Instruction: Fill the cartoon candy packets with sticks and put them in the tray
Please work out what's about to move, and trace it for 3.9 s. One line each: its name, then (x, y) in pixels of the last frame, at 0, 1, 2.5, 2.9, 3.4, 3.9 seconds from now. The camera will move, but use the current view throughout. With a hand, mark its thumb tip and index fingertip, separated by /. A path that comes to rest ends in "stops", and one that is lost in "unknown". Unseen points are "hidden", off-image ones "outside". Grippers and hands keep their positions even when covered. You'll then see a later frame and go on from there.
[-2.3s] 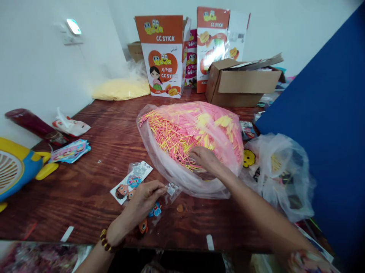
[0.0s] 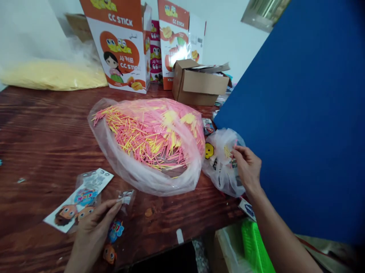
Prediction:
clear cartoon candy packet: (117, 227) (123, 231) (125, 236) (129, 235) (126, 237) (130, 233)
left hand: (120, 205)/(120, 203) (125, 207)/(127, 208) (126, 214)/(129, 214) (129, 214)/(132, 217) (128, 216)/(132, 216) (131, 213)/(133, 214)
right hand: (232, 150)/(231, 148) (164, 146)/(162, 146) (169, 155)/(169, 156) (174, 160)/(170, 162) (170, 161)/(168, 162) (165, 161)/(166, 160)

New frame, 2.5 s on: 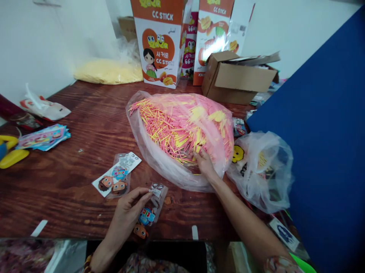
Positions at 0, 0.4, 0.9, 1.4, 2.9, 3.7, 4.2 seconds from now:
clear cartoon candy packet: (149, 212) (154, 214) (151, 214) (155, 212) (120, 206) (107, 189) (123, 182)
bunch of yellow and pink candy sticks: (198, 149) (198, 146) (196, 148) (196, 153) (136, 188) (132, 176) (137, 173)
left hand: (152, 194)/(153, 195) (155, 196)/(156, 198) (153, 197)/(156, 198) (156, 194)/(158, 196) (161, 171)/(164, 171) (149, 164)/(153, 165) (155, 176)/(154, 174)
right hand: (194, 150)/(194, 151) (198, 156)/(193, 157) (194, 156)/(191, 157) (190, 155)/(190, 155) (161, 170)/(154, 156) (161, 163)/(161, 166) (160, 163)/(160, 165)

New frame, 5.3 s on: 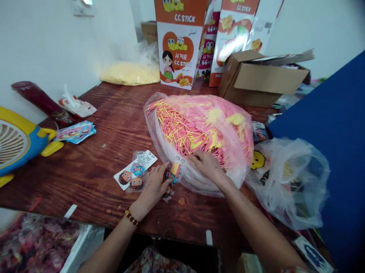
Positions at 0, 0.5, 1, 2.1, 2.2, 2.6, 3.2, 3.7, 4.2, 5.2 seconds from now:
clear cartoon candy packet: (173, 177) (165, 188) stops
clear cartoon candy packet: (137, 171) (137, 171) (139, 171) (131, 169) (130, 169) (133, 172) (134, 174) (168, 192) (164, 196) (167, 186)
bunch of yellow and pink candy sticks: (175, 170) (170, 177) stops
bunch of yellow and pink candy sticks: hidden hidden hidden (208, 145) (208, 146) (195, 142) (207, 150) (192, 157) (178, 166) (180, 165)
left hand: (170, 178)/(170, 163) (162, 172)/(162, 160) (142, 160)/(136, 155) unknown
right hand: (190, 155)/(192, 161) (197, 146)/(196, 144) (197, 141)/(197, 144) (205, 148)/(212, 152) (205, 148)/(211, 153) (195, 149)/(192, 151) (202, 153)/(203, 153) (189, 160)/(190, 163) (181, 170)/(181, 175) (181, 161)/(174, 149)

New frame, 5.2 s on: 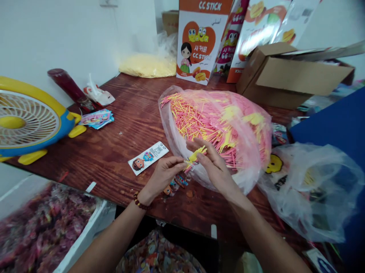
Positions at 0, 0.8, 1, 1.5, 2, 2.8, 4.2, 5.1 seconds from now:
clear cartoon candy packet: (180, 176) (166, 164) (172, 176) (174, 183) stops
clear cartoon candy packet: (148, 157) (148, 157) (148, 157) (153, 153) (149, 158) (149, 157) (144, 151) (155, 161)
bunch of yellow and pink candy sticks: (194, 157) (171, 157) (176, 169) stops
bunch of yellow and pink candy sticks: hidden hidden hidden hidden hidden (226, 136) (220, 140) (218, 150)
left hand: (189, 164)/(189, 169) (171, 151)/(173, 156) (172, 164)/(175, 165) (154, 151)/(152, 148) (155, 149)/(150, 146) (151, 145)/(150, 145) (146, 139)/(145, 137) (161, 149)/(156, 148)
right hand: (196, 154)/(190, 141) (185, 154)/(188, 162) (187, 165)/(189, 171) (211, 155)/(210, 158) unknown

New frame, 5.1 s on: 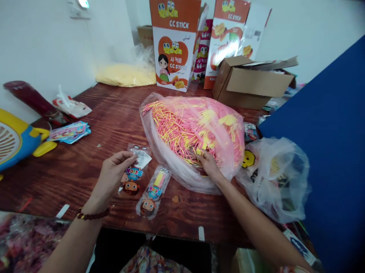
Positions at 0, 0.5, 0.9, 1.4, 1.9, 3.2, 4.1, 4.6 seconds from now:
clear cartoon candy packet: (133, 171) (154, 184) (158, 187) (155, 190) (156, 189) (158, 183) (161, 195) (159, 194)
bunch of yellow and pink candy sticks: (199, 152) (196, 151) (197, 155) (170, 161) (182, 150) (165, 162) (165, 188) (163, 187)
left hand: (139, 158)/(135, 158) (161, 167)/(157, 170) (166, 169)/(163, 174) (163, 172)/(161, 179) (160, 173)/(162, 180) (161, 166)/(164, 166) (162, 184)/(158, 182) (160, 183)/(158, 188)
right hand: (195, 155)/(195, 156) (194, 154)/(198, 157) (194, 151)/(192, 151) (169, 165)/(174, 171) (183, 145)/(181, 142) (166, 155)/(163, 142) (175, 175)/(170, 178) (176, 175)/(172, 174)

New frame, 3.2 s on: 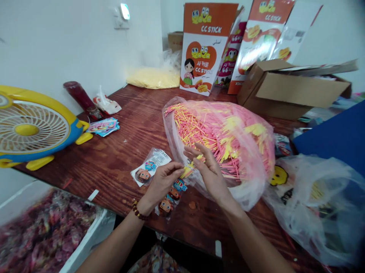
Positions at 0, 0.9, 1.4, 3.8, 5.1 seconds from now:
clear cartoon candy packet: (179, 185) (178, 198) stops
bunch of yellow and pink candy sticks: (191, 166) (184, 191) (184, 191) (179, 181) (179, 181)
bunch of yellow and pink candy sticks: hidden hidden hidden (226, 144) (227, 157)
left hand: (185, 169)/(187, 169) (180, 187)/(177, 184) (180, 186)/(178, 190) (150, 155)/(148, 157) (156, 152)/(152, 153)
right hand: (193, 159)/(190, 146) (196, 180)/(191, 182) (198, 181)/(193, 178) (225, 146)/(224, 150) (220, 159)/(220, 159)

